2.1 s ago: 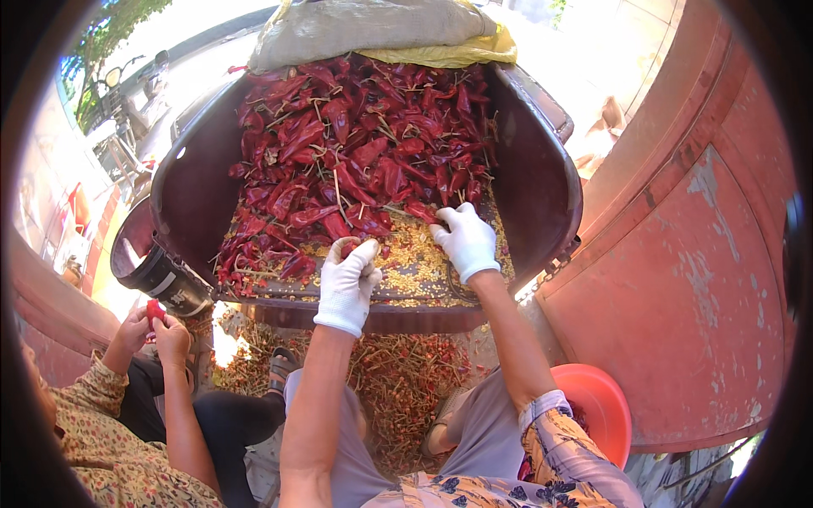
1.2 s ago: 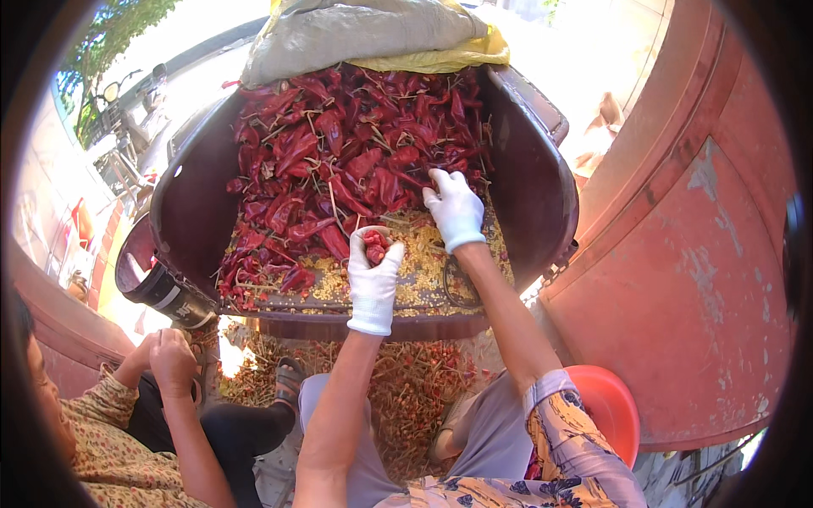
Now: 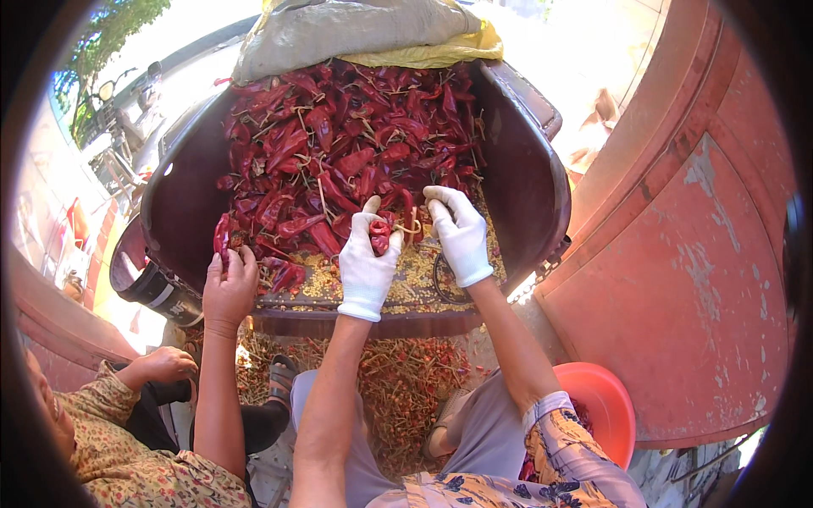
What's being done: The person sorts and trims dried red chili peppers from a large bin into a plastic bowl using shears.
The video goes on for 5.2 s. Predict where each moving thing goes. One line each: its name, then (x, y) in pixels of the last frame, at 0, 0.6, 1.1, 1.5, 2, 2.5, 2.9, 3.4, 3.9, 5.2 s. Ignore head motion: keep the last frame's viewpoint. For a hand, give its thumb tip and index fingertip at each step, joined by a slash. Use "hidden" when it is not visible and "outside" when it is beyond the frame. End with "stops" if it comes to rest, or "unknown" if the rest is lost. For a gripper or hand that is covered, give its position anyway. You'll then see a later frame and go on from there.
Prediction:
bunch of dried red chilies: (379, 236) (382, 244) (340, 246) (346, 253) (363, 253) (387, 267) (372, 267) (379, 284) (366, 274) (328, 265)
plump dried red chili: (398, 234) (401, 252) hidden hidden hidden hidden hidden hidden hidden hidden
long-stemmed dried red chili: hidden (394, 210) (394, 210) (406, 216) (400, 233) (412, 253) (391, 247) (389, 254) (384, 257) hidden
left hand: (395, 233)/(380, 224) (404, 239)/(398, 232) (353, 238)/(350, 230) (360, 237)/(366, 230) (387, 248)/(377, 228) (418, 264)/(415, 254) (395, 262)/(394, 257) (382, 255)/(393, 269) (395, 262)/(399, 260) (340, 250)/(344, 245)
right hand: (430, 207)/(424, 197) (407, 222)/(405, 221) (418, 260)/(406, 266) (412, 225)/(419, 215) (421, 221)/(421, 208) (449, 202)/(431, 209) (440, 209)/(420, 217) (406, 247)/(397, 237) (398, 248)/(398, 240) (389, 248)/(386, 226)

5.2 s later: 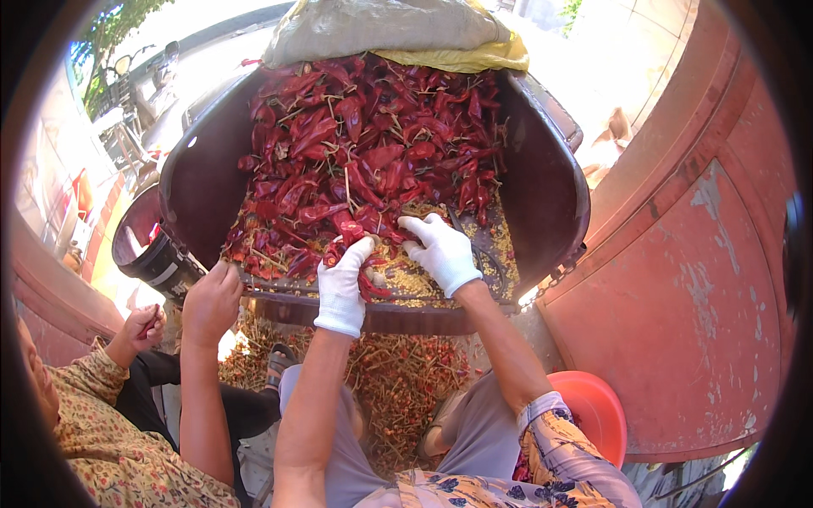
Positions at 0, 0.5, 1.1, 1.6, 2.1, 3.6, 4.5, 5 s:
bunch of dried red chilies: (349, 254) (382, 249) (381, 249) (337, 261) (352, 259) (385, 257) (343, 251) (355, 251)
small dried red chili: (396, 235) (417, 221) (404, 233) hidden hidden hidden hidden hidden
small dried red chili: hidden hidden hidden (393, 220) (394, 218) (398, 244) hidden hidden
left hand: (363, 240)/(368, 235) (401, 247)/(396, 225) (390, 241)/(387, 222) (340, 233)/(333, 235) (355, 239)/(350, 231) (411, 256)/(407, 252) (338, 227)/(341, 231) (362, 234)/(359, 235)
right hand: (409, 243)/(408, 221) (424, 231)/(416, 226) (402, 244)/(398, 243) (392, 239)/(402, 229) (396, 237)/(406, 231) (413, 246)/(413, 237) (424, 246)/(420, 247) (410, 224)/(412, 216)

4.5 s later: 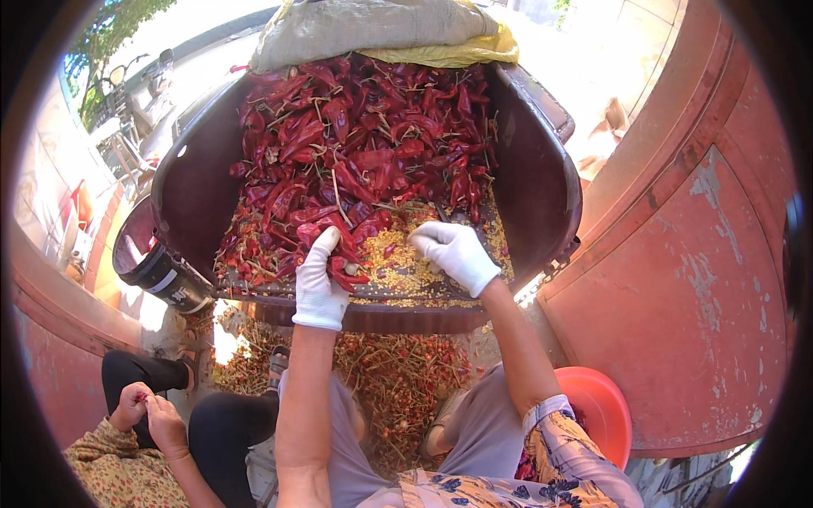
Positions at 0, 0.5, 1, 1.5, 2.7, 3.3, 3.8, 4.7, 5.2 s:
bunch of dried red chilies: (333, 253) (346, 252) (372, 249) (387, 258) (321, 254) (356, 244) (366, 243) (396, 256) (408, 260)
dried red chili: (373, 226) (380, 223) (389, 218) (401, 240) hidden hidden hidden hidden hidden
tapered dried red chili with stem: hidden hidden hidden hidden hidden (410, 196) (426, 217) (413, 227) (421, 228)
left hand: (327, 229)/(331, 233) (352, 236)/(349, 236) (387, 243)/(374, 228) (403, 256)/(388, 241) (309, 234)/(319, 230) (373, 237)/(369, 230) (384, 238)/(379, 227) (414, 259)/(400, 243) (416, 261)/(405, 238)
right hand: (415, 246)/(412, 246) (402, 223)/(404, 216) (416, 217)/(419, 210) (420, 227)/(416, 209) (408, 282)/(397, 278) (416, 196)/(416, 189) (441, 202)/(435, 205) (432, 220)/(424, 213) (437, 217)/(436, 215)

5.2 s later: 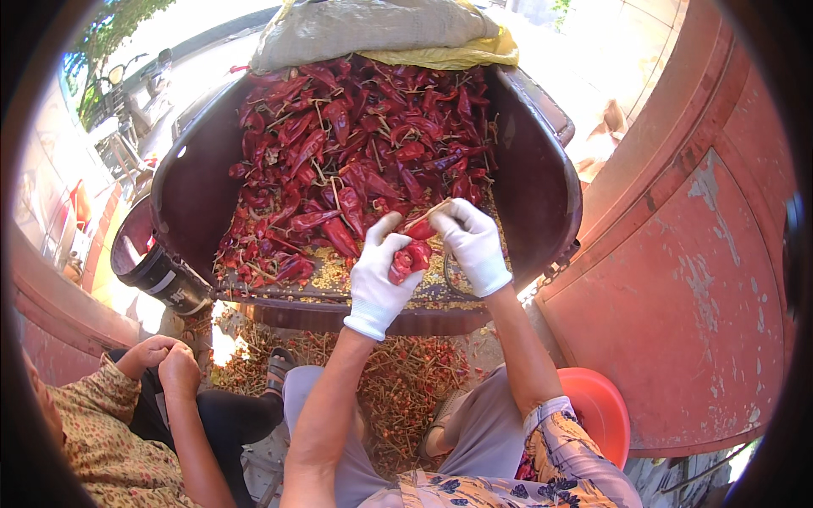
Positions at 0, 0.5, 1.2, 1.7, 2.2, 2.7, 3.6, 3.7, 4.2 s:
bunch of dried red chilies: (408, 262) (375, 252) (378, 270) (349, 264) (338, 254) (362, 256) (357, 265) (322, 257) (338, 255)
tapered dried red chili with stem: (420, 230) (406, 241) (405, 277) hidden hidden hidden hidden hidden hidden
short dried red chili: hidden hidden hidden (413, 227) (416, 227) (387, 257) hidden hidden hidden
left hand: (415, 263)/(404, 240) (394, 251)/(393, 235) (403, 271)/(407, 261) (362, 271)/(374, 239) (344, 245)/(345, 236) (367, 244)/(372, 230) (377, 267)/(381, 257) (335, 250)/(344, 243) (344, 242)/(350, 239)
right hand: (437, 219)/(436, 217) (438, 225)/(435, 217) (422, 234)/(412, 232) (447, 246)/(432, 256) (421, 237)/(431, 227) (394, 253)/(397, 246) (418, 237)/(407, 242) (417, 285)/(409, 302) (407, 244)/(413, 234)

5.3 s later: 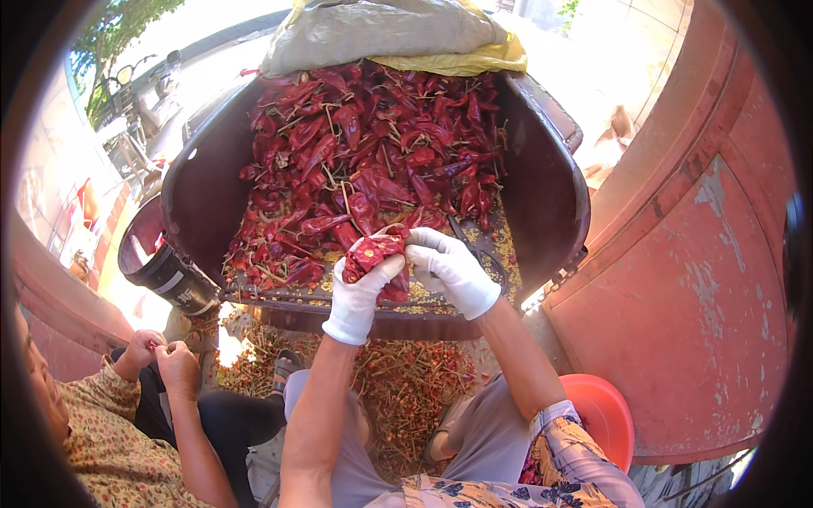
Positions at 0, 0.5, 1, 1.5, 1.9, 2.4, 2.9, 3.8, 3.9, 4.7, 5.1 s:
bunch of dried red chilies: (375, 258) (390, 266) (383, 277) (363, 272) (367, 276) (370, 279) (362, 281) (363, 273) (360, 271) (365, 272) (374, 275)
dark metal shears: (467, 251) (467, 251) (467, 251) (467, 251) (467, 251) (467, 251) (467, 251) (467, 251) (466, 250) (443, 260) (418, 274)
dried red chili: (400, 236) (410, 242) (406, 280) (384, 287) (385, 296) (395, 306) hidden hidden hidden hidden hidden
left hand: (397, 261)/(395, 240) (413, 269)/(403, 234) (393, 279)/(409, 273) (383, 270)/(390, 263) (393, 277)/(386, 266) (389, 282)/(387, 263) (381, 280)/(379, 268) (364, 257)/(372, 256) (360, 258)/(367, 258) (374, 257)/(370, 252) (384, 262)/(386, 256)
right hand: (412, 246)/(403, 241) (423, 249)/(425, 243) (426, 281)/(423, 288) (409, 272)/(406, 282) (400, 286)/(408, 289) (443, 277)/(438, 319) (497, 218)/(480, 246) (447, 275)/(452, 266) (467, 266)/(478, 247) (442, 301)/(445, 256) (416, 306)/(436, 268)

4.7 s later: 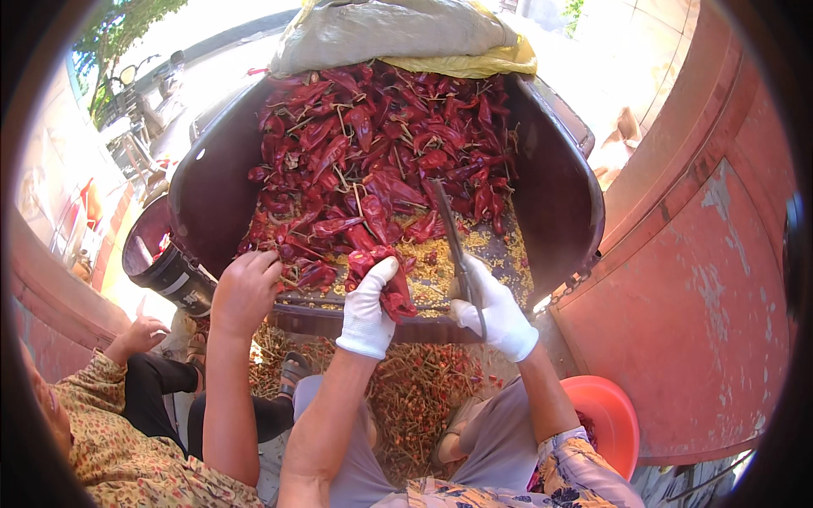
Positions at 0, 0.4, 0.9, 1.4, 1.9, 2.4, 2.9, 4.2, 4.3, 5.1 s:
bunch of dried red chilies: (379, 276) (387, 278) (382, 278) (360, 272) (364, 266) (392, 266) (415, 272) (383, 279) (358, 265) hidden
dark metal shears: (460, 264) (435, 278) (442, 287) (483, 239) (458, 226) stops
short dried red chili: hidden hidden hidden hidden hidden (429, 235) (432, 260) hidden hidden hidden
left hand: (387, 260)/(383, 255) (398, 265)/(400, 259) (395, 269)/(395, 258) (366, 250)/(363, 247) (366, 247)/(361, 244) (415, 261)/(398, 229) (442, 276)/(433, 259) (380, 275)/(394, 270) (357, 249)/(373, 250) (437, 226)/(437, 214)
right hand: (456, 304)/(459, 259) (430, 309)/(450, 272) (434, 312)/(448, 276) (481, 253)/(489, 245) (413, 239)/(416, 228) (451, 230)/(448, 227) (447, 254)/(446, 247) (443, 281)/(433, 286) (408, 344)/(395, 344) (449, 273)/(453, 257)

